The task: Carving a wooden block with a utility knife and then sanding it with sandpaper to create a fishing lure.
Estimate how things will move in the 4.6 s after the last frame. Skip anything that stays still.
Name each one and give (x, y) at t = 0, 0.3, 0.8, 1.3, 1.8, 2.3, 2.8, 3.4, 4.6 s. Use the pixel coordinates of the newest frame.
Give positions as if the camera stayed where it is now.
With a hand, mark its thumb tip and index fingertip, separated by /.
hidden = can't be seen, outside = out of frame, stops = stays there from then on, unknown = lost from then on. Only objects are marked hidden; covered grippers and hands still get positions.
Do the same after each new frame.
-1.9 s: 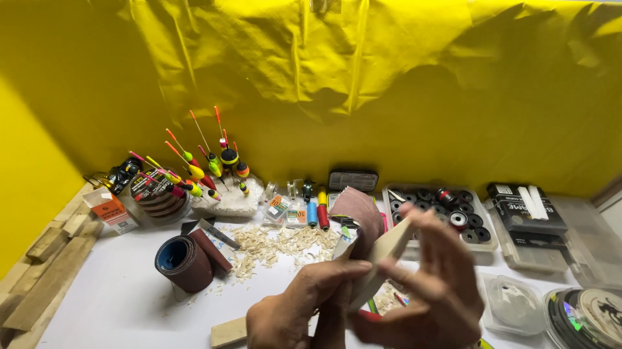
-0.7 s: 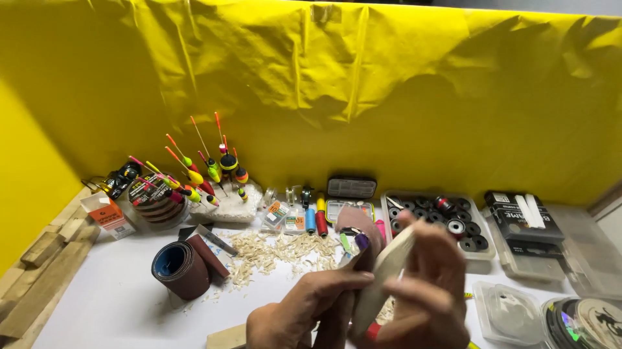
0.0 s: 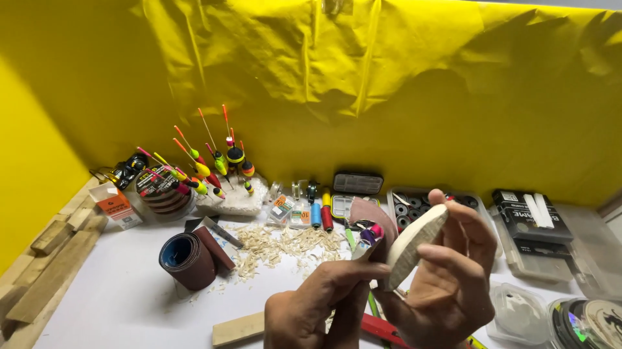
carved wooden lure body: (412, 244) (422, 237) (413, 241) (401, 250) (372, 277) (361, 291) (360, 291) (388, 281) (363, 297)
curled piece of sandpaper: (377, 236) (375, 243) (376, 235) (372, 231) (367, 231) (361, 247) (359, 242) (370, 242) (357, 243)
left hand: (363, 279)/(384, 271) (391, 341)/(394, 284) (371, 279)/(385, 271) (365, 277)/(382, 269) (359, 278)/(379, 269) (363, 277)/(377, 265) (353, 270)/(373, 261) (370, 271)/(380, 265) (362, 267)/(368, 263)
right hand: (377, 284)/(422, 253) (381, 278)/(424, 247) (382, 283)/(421, 253) (369, 296)/(405, 259) (363, 318)/(374, 292) (378, 327)/(367, 311) (383, 320)/(359, 315) outside/(391, 288) (395, 325)/(370, 313)

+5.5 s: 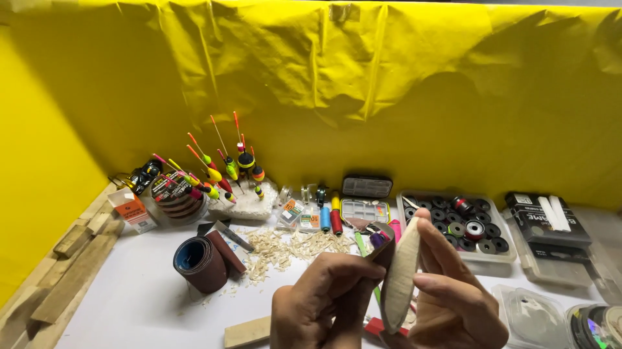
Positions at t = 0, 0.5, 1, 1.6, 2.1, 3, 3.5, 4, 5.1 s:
carved wooden lure body: (400, 274) (379, 285) (386, 276) (398, 274) (386, 283) (392, 278) (409, 267) (402, 270) (398, 278)
curled piece of sandpaper: (381, 254) (372, 245) (373, 248) (375, 257) (368, 256) (375, 258) (384, 269) (376, 264) (376, 261)
left hand: (377, 277)/(382, 277) (365, 271)/(378, 271) (366, 276)/(373, 281) (378, 284)/(364, 285) (370, 285)/(359, 281) (361, 290)/(370, 292) (381, 309)/(378, 296) (368, 297)/(364, 286) (357, 294)/(366, 287)
right hand: (391, 340)/(416, 283) (422, 325)/(439, 275) (354, 314)/(389, 268) (391, 333)/(415, 272) (376, 344)/(396, 289) (392, 315)/(404, 291) (394, 324)/(417, 287) (387, 309)/(412, 294) (390, 327)/(409, 298)

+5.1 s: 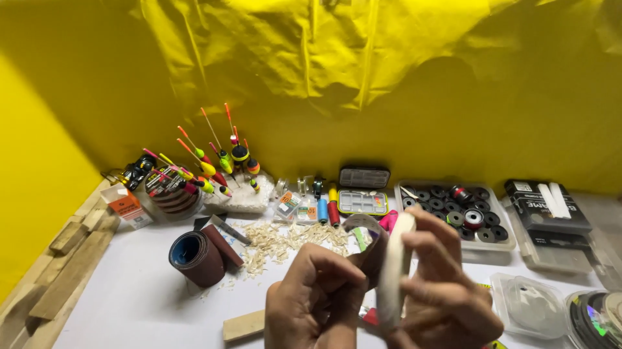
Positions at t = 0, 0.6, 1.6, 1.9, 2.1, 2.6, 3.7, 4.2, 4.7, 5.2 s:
carved wooden lure body: (395, 271) (406, 262) (370, 292) (375, 271) (384, 255) (366, 271) (346, 268) (363, 252) (365, 246) (364, 256)
curled piece of sandpaper: (372, 254) (381, 256) (365, 240) (366, 230) (367, 228) (354, 219) (335, 230) (342, 236) stops
left hand: (354, 287)/(362, 280) (365, 299)/(367, 276) (356, 270)/(348, 267) (350, 265)/(372, 258) (354, 261)/(372, 250) (346, 249)/(362, 233) (335, 241)/(331, 209) (342, 244)/(342, 216) (342, 246)/(340, 216) (344, 251)/(341, 218)
right hand: (386, 321)/(406, 292) (403, 305)/(418, 281) (379, 330)/(364, 329) (356, 311)/(381, 288) (368, 309)/(392, 270) (357, 321)/(378, 283) (331, 312)/(351, 280) (357, 278)/(374, 260) (361, 267)/(377, 250) (357, 288)/(374, 262)

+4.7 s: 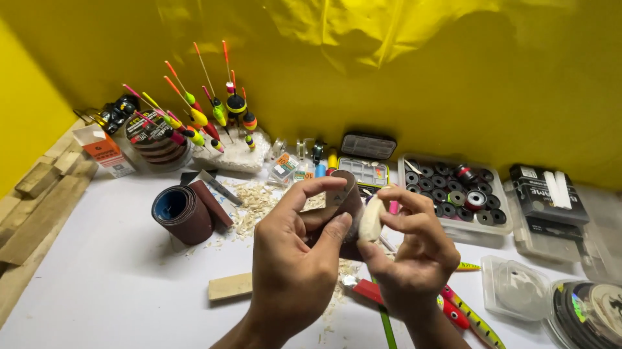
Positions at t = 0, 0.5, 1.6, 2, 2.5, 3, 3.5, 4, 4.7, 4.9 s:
carved wooden lure body: (371, 220) (372, 231) (423, 218) (402, 219) (378, 231) (374, 246) (382, 237) (390, 233) (372, 243) (361, 263)
curled piece of sandpaper: (347, 207) (349, 208) (354, 237) (348, 233) (345, 223) (353, 223) (355, 224) (355, 229) (357, 221) (355, 221)
left hand: (348, 218)/(349, 185) (351, 224)/(351, 187) (346, 237)/(357, 207) (337, 227)/(347, 202) (341, 224)/(347, 192) (348, 236)/(358, 203) (352, 234)/(362, 206) (350, 238)/(357, 211) (349, 232)/(356, 206) (343, 234)/(349, 203)
right hand: (364, 241)/(384, 226) (360, 264)/(381, 239) (439, 226)/(402, 196) (421, 227)/(409, 210) (387, 238)/(380, 217) (378, 255)/(378, 234) (383, 245)/(391, 226) (392, 238)/(397, 222) (378, 247)/(380, 233) (354, 270)/(348, 257)

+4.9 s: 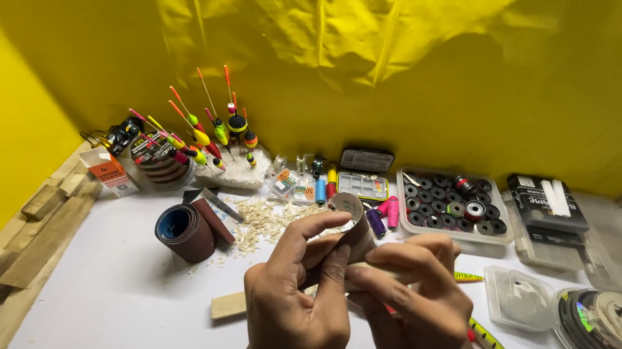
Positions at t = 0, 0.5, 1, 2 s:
carved wooden lure body: (362, 275) (387, 232) (380, 251) (355, 273)
curled piece of sandpaper: (355, 235) (355, 241) (343, 259) (329, 280)
left hand: (343, 248)/(348, 217) (351, 245)/(356, 217) (338, 231)/(356, 229) (324, 241)/(333, 223)
right hand: (355, 283)/(349, 270) (393, 241)/(397, 220) (370, 252)/(367, 236) (363, 266)/(356, 253)

